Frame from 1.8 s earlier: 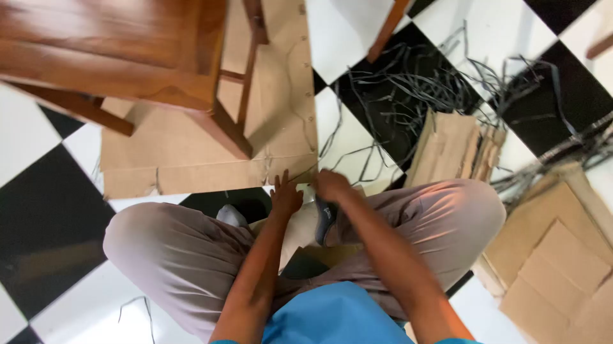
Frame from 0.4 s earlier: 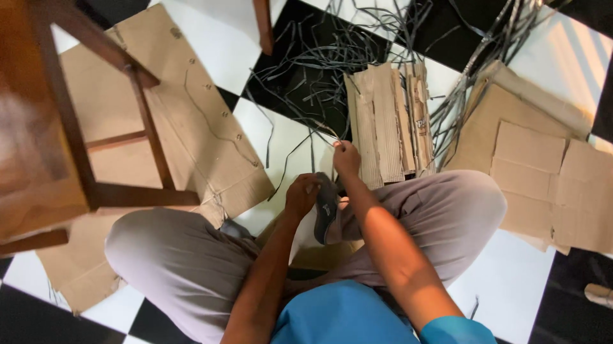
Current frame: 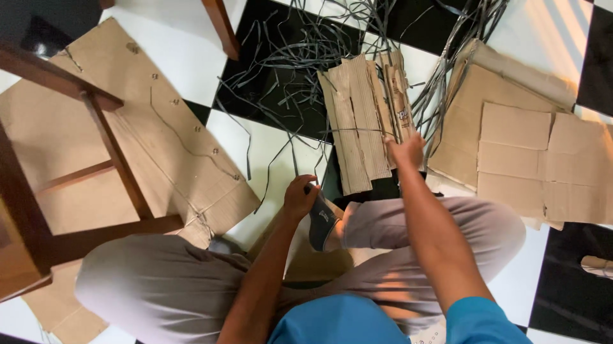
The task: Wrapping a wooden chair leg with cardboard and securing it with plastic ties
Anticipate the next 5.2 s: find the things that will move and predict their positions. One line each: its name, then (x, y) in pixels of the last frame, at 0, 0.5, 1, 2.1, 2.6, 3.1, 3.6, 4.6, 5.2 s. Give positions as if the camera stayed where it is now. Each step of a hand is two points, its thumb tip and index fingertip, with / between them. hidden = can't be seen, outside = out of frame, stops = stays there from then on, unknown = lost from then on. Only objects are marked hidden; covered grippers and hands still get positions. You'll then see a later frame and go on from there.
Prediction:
folded cardboard strip: (343, 132) (343, 132) (293, 128) (196, 134) (197, 151) (251, 151) (260, 149) (230, 146) (144, 244)
stack of cardboard strips: (374, 119) (359, 127) (318, 114) (272, 154) stops
black plastic tie: (356, 130) (342, 141) (309, 145) (185, 123) (190, 152) (259, 136) (284, 148) (264, 191) (176, 220)
left hand: (319, 186)/(316, 179) (333, 203)/(325, 182) (325, 184)/(314, 178) (251, 198)/(242, 189) (230, 199)/(225, 192) (286, 203)/(283, 185) (277, 208)/(275, 198) (235, 225)/(236, 219) (159, 268)/(142, 267)
right hand: (387, 139)/(414, 134) (362, 168)/(375, 151) (332, 159)/(340, 139) (206, 144)/(212, 132) (213, 162)/(218, 148) (274, 159)/(294, 147) (299, 169)/(305, 156) (253, 183)/(259, 182) (173, 230)/(169, 233)

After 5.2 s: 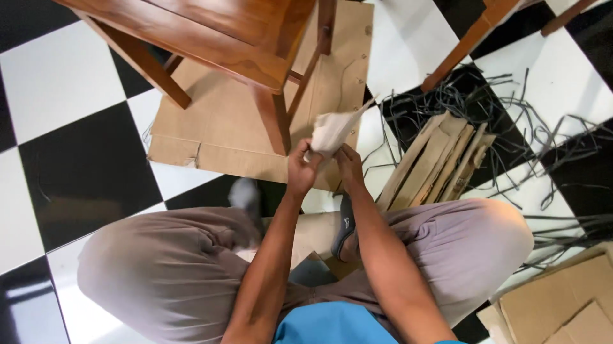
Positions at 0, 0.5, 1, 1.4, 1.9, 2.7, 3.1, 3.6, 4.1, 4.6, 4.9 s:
folded cardboard strip: (330, 136) (271, 113) (260, 97) (260, 92) (263, 94) (253, 89) (253, 87) (254, 80) stops
black plastic tie: (353, 143) (302, 101) (296, 99) (291, 97) (310, 61) (259, 74) (228, 82) (247, 119) (252, 116) (266, 106) (271, 95)
left hand: (321, 156)/(322, 144) (275, 127)/(272, 126) (281, 111)/(254, 77) (287, 105)/(267, 75) (288, 104)/(267, 76) (266, 110)/(247, 67) (245, 84)/(237, 80) (265, 100)/(261, 98) (265, 97)/(263, 94) (273, 96)/(268, 92) (270, 97)/(267, 95)
right hand: (335, 149)/(329, 149) (282, 107)/(294, 76) (271, 105)/(292, 91) (293, 85)/(303, 77) (315, 64)/(306, 55) (258, 87)/(274, 89) (256, 87)/(275, 90) (259, 91)/(276, 90) (275, 91)/(289, 69) (288, 89)/(291, 91) (283, 99)/(282, 96)

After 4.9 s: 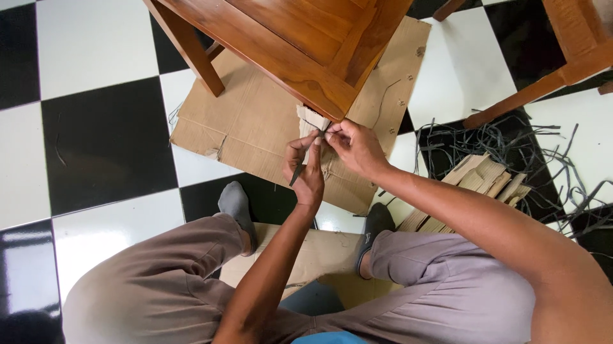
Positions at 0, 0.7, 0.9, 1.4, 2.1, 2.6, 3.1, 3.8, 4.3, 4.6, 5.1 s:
left hand: (320, 139)/(316, 136) (333, 149)/(329, 140) (331, 153)/(328, 143) (325, 147)/(312, 134) (318, 138)/(317, 143) (311, 136)/(316, 133) (311, 137)/(314, 133) (310, 136)/(312, 131) (321, 142)/(317, 139) (322, 138)/(317, 145) (312, 132)/(310, 141)
right hand: (331, 138)/(329, 134) (324, 134)/(323, 136) (327, 138)/(325, 136) (328, 138)/(326, 138) (326, 139)/(320, 133) (324, 138)/(324, 133) (324, 137)/(325, 135) (323, 139)/(317, 135) (326, 142)/(323, 136) (329, 138)/(326, 135) (338, 127)/(339, 125)

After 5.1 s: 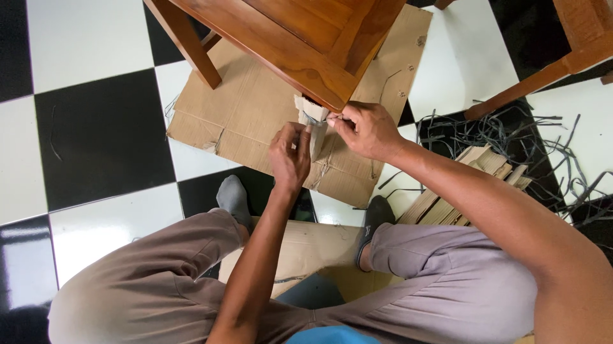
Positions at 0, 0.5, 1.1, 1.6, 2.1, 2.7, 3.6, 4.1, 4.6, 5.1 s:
left hand: (309, 127)/(307, 136) (308, 120)/(305, 129) (307, 125)/(312, 123) (322, 132)/(326, 130) (324, 136)/(326, 129) (325, 140)/(321, 133) (312, 124)/(316, 125) (314, 128)/(318, 124) stops
right hand: (335, 122)/(336, 120) (338, 123)/(336, 123) (341, 125)/(333, 124) (334, 139)/(336, 141) (336, 137)/(333, 132) (335, 135)/(329, 131) (326, 129)/(324, 126) (328, 125)/(329, 121) (329, 124)/(324, 124) (329, 132)/(325, 126)

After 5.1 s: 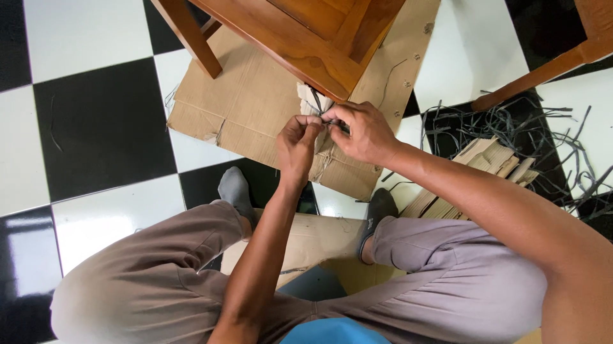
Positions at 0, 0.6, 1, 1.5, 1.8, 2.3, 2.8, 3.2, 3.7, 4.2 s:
black plastic tie: (321, 115) (321, 115) (322, 114) (322, 111) (321, 111) (333, 119) stops
black plastic tie: (396, 172) (396, 172) (396, 172) (396, 172) (396, 172) (396, 172) (396, 172) (396, 172) (436, 158) (392, 143)
left hand: (319, 126)/(321, 123) (321, 126)/(320, 126) (317, 124)/(316, 125) (317, 126)/(318, 126) (316, 127)/(317, 126) (328, 137)/(324, 138) (354, 180)/(350, 180) (346, 204)/(344, 204) (341, 205)/(340, 206) (343, 183)/(340, 180)
right hand: (331, 128)/(327, 122) (333, 125)/(327, 122) (340, 110)/(346, 112) (337, 104)/(351, 106) (337, 101)/(354, 104) (354, 105)/(352, 94) (412, 162)/(416, 162) (403, 187)/(408, 179) (391, 182)/(400, 173) (358, 185)/(356, 180)

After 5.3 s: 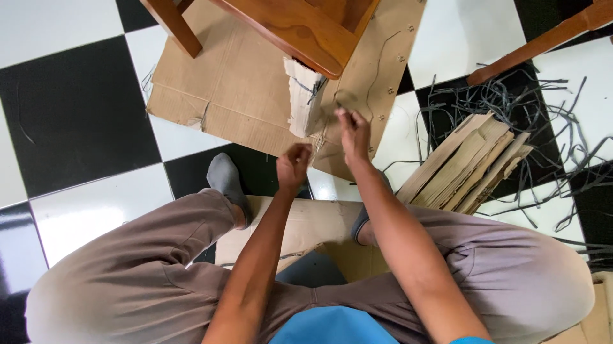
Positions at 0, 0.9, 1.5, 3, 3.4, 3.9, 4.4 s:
black plastic tie: (338, 103) (304, 96) (276, 90) (300, 105) stops
left hand: (312, 147)/(312, 149) (289, 69)/(296, 58) (293, 98)/(290, 98) (302, 102)/(303, 111) (311, 103)/(308, 111) (309, 116)/(307, 109) (307, 113)/(306, 113)
right hand: (341, 109)/(336, 111) (337, 83)/(329, 90) (331, 92)/(330, 89) (313, 101)/(314, 102) (314, 102)/(312, 100) (317, 111)/(315, 106) (316, 107)/(307, 103)

